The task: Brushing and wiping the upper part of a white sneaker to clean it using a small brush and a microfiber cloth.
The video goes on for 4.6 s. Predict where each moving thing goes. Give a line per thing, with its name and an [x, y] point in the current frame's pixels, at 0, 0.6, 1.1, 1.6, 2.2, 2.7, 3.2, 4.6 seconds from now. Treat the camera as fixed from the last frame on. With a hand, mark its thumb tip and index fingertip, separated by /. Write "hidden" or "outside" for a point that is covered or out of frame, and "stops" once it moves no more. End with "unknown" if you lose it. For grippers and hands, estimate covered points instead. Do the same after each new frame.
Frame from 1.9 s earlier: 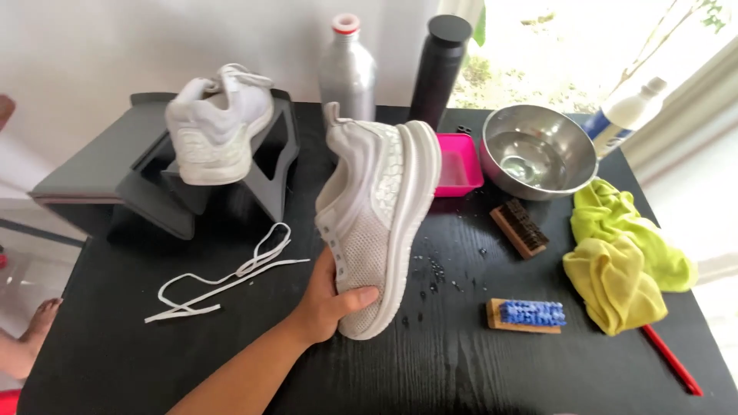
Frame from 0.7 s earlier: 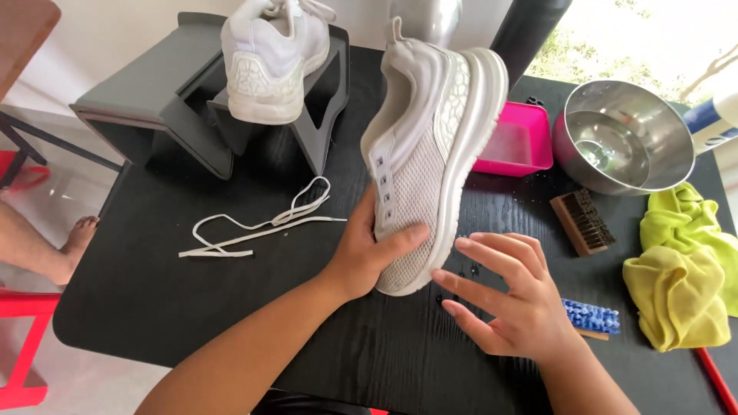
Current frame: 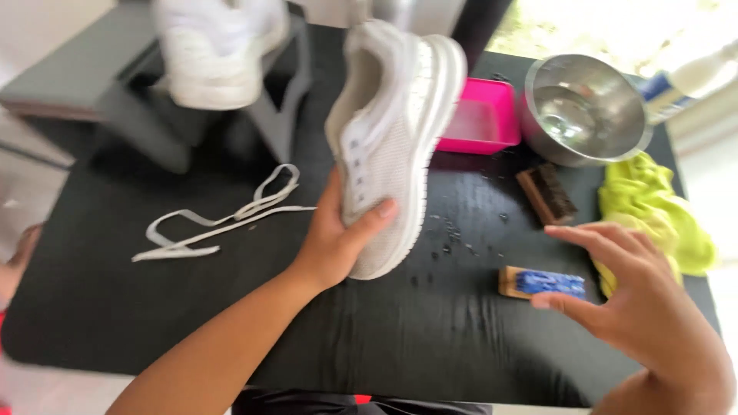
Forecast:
white unlaced sneaker: [390, 148] [406, 160] [395, 162] [386, 159] [393, 163] [390, 163] [392, 163] [390, 172]
wooden brush with blue bristles: [542, 284] [553, 268] [495, 218] [429, 274] [424, 249] [407, 267] [412, 264] [441, 250]
left hand: [389, 204]/[372, 158] [399, 219]/[385, 162] [397, 226]/[384, 175] [389, 209]/[378, 170] [390, 213]/[377, 179] [389, 212]/[376, 178] [389, 213]/[376, 178] [394, 216]/[374, 169]
right hand: [539, 307]/[549, 234] [564, 292]/[557, 243] [558, 191]/[479, 192] [418, 314]/[414, 286] [408, 279]/[409, 264] [399, 309]/[382, 289] [398, 296]/[390, 278] [409, 284]/[404, 264]

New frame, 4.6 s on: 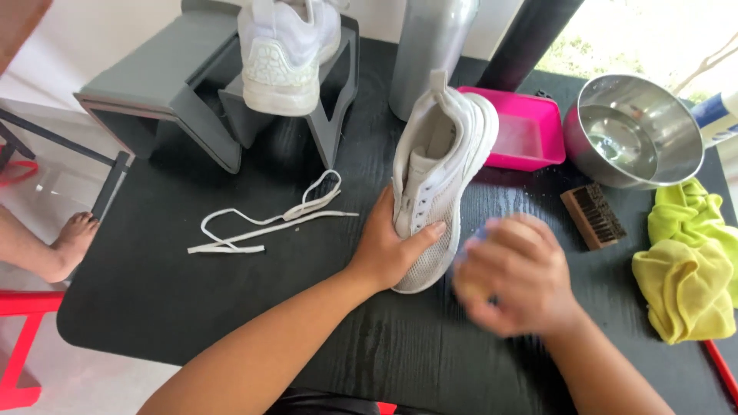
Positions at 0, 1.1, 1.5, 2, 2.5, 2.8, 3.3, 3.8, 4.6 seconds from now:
wooden brush with blue bristles: [489, 265] [466, 269] [488, 251] [467, 269] [455, 284] [463, 280] [489, 251] [470, 267] [470, 270]
left hand: [442, 228]/[422, 180] [440, 223]/[422, 181] [441, 222]/[424, 177] [440, 221]/[422, 178] [439, 223]/[422, 181] [439, 222]/[420, 179] [441, 223]/[422, 179] [440, 223]/[422, 179] [438, 217]/[415, 166]
right hand: [455, 296]/[450, 276] [447, 315]/[433, 290] [460, 290]/[453, 267] [447, 306]/[438, 290] [449, 319]/[439, 300] [451, 307]/[445, 300] [462, 285]/[456, 271] [453, 306]/[443, 286] [452, 307]/[445, 286]

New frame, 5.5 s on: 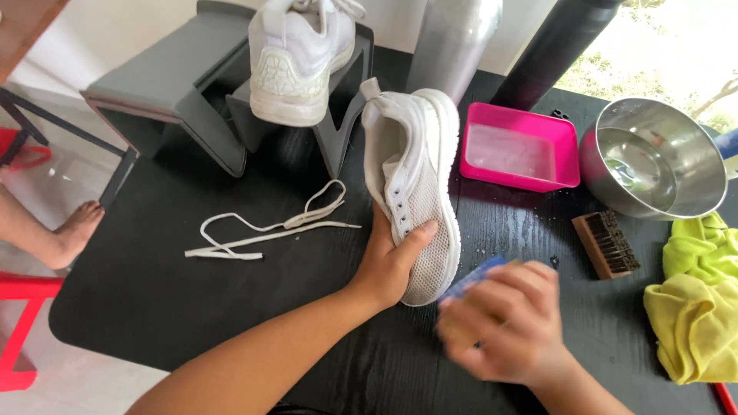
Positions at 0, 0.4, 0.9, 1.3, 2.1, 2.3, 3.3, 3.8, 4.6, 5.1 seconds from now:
white unlaced sneaker: [415, 194] [422, 199] [429, 203] [430, 204] [430, 201] [437, 208] stops
wooden brush with blue bristles: [479, 302] [458, 313] [491, 286] [473, 314] [487, 282] [463, 310] [486, 299] [473, 318] [483, 295] [466, 312]
left hand: [430, 225]/[399, 171] [434, 230]/[409, 175] [440, 237]/[416, 181] [440, 237]/[415, 180] [441, 239]/[418, 183] [443, 244]/[420, 180] [441, 249]/[424, 187] [440, 249]/[426, 192] [438, 251]/[424, 191] [440, 250]/[424, 187]
right hand: [445, 325]/[444, 309] [439, 342]/[436, 326] [461, 317]/[462, 294] [464, 358]/[450, 308] [456, 325]/[471, 274] [445, 352]/[440, 312] [471, 349]/[454, 300] [462, 371]/[444, 316] [464, 329]/[456, 293] [457, 362]/[440, 312]

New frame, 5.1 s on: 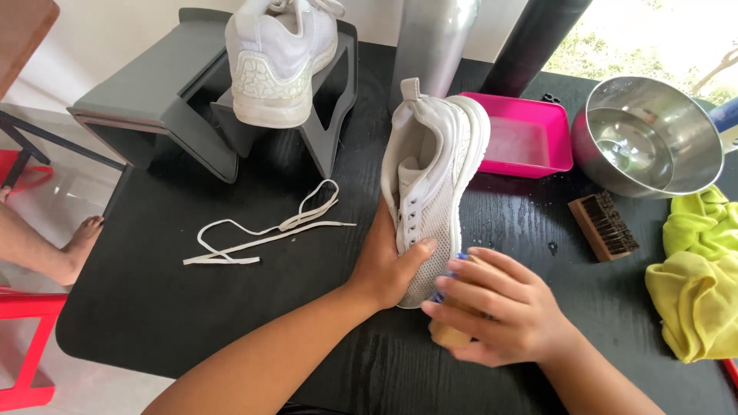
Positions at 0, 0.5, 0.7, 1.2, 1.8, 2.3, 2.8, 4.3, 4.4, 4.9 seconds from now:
wooden brush with blue bristles: [459, 300] [484, 278] [462, 295] [466, 302] [480, 282] [454, 302] [483, 286] [453, 302] [464, 291] [479, 281]
right hand: [452, 350]/[433, 301] [455, 312]/[452, 278] [443, 326]/[433, 296] [456, 338]/[440, 297] [455, 317]/[452, 282] [448, 348]/[429, 307] [457, 319]/[453, 286] [436, 341]/[434, 306] [441, 326]/[441, 292] [444, 316]/[456, 289]

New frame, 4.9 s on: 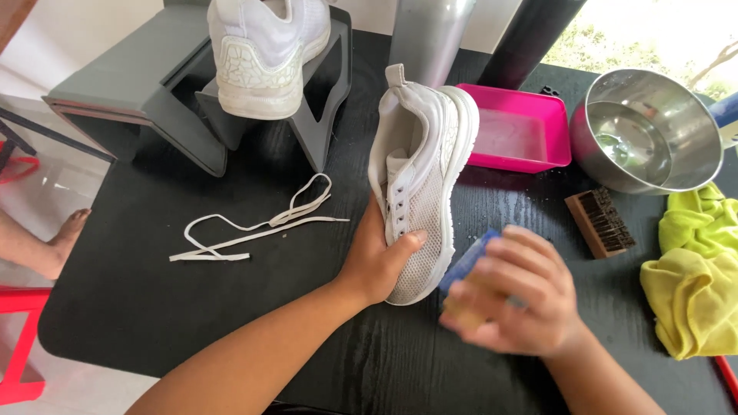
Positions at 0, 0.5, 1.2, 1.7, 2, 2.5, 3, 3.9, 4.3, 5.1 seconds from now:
white unlaced sneaker: [417, 189] [412, 185] [413, 185] [433, 195] [436, 196] [427, 190] [413, 189] [409, 186] [412, 189] [417, 193]
wooden brush with blue bristles: [474, 281] [450, 300] [453, 299] [475, 288] [462, 300] [482, 285] [447, 310] [474, 290] [452, 311] [457, 303]
right hand: [437, 316]/[450, 290] [420, 341]/[421, 318] [431, 327]/[439, 309] [443, 326]/[450, 293] [445, 342]/[436, 304] [451, 329]/[461, 289] [434, 340]/[428, 315] [440, 326]/[446, 290] [437, 347]/[441, 306] [432, 342]/[424, 316]

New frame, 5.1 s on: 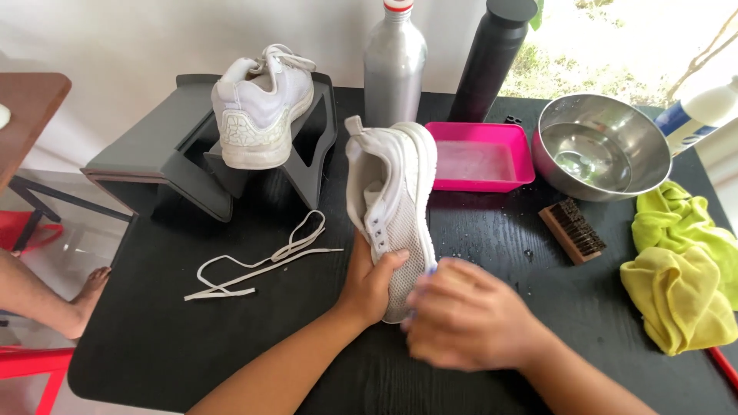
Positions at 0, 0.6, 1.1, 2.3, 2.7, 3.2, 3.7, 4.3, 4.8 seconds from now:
wooden brush with blue bristles: [434, 309] [436, 313] [444, 299] [443, 306] [439, 317] [444, 300] [445, 299] [452, 277] [425, 319]
left hand: [399, 251]/[385, 205] [402, 252]/[389, 202] [402, 251]/[388, 200] [400, 249]/[387, 201] [400, 249]/[388, 202] [398, 247]/[385, 199] [396, 245]/[382, 197] [395, 244]/[371, 195] [396, 243]/[374, 192]
right hand: [416, 347]/[406, 323] [430, 358]/[415, 317] [424, 326]/[423, 289] [425, 332]/[421, 308] [423, 356]/[416, 316] [426, 325]/[425, 304] [424, 337]/[425, 305] [426, 312]/[430, 289] [423, 360]/[410, 324]

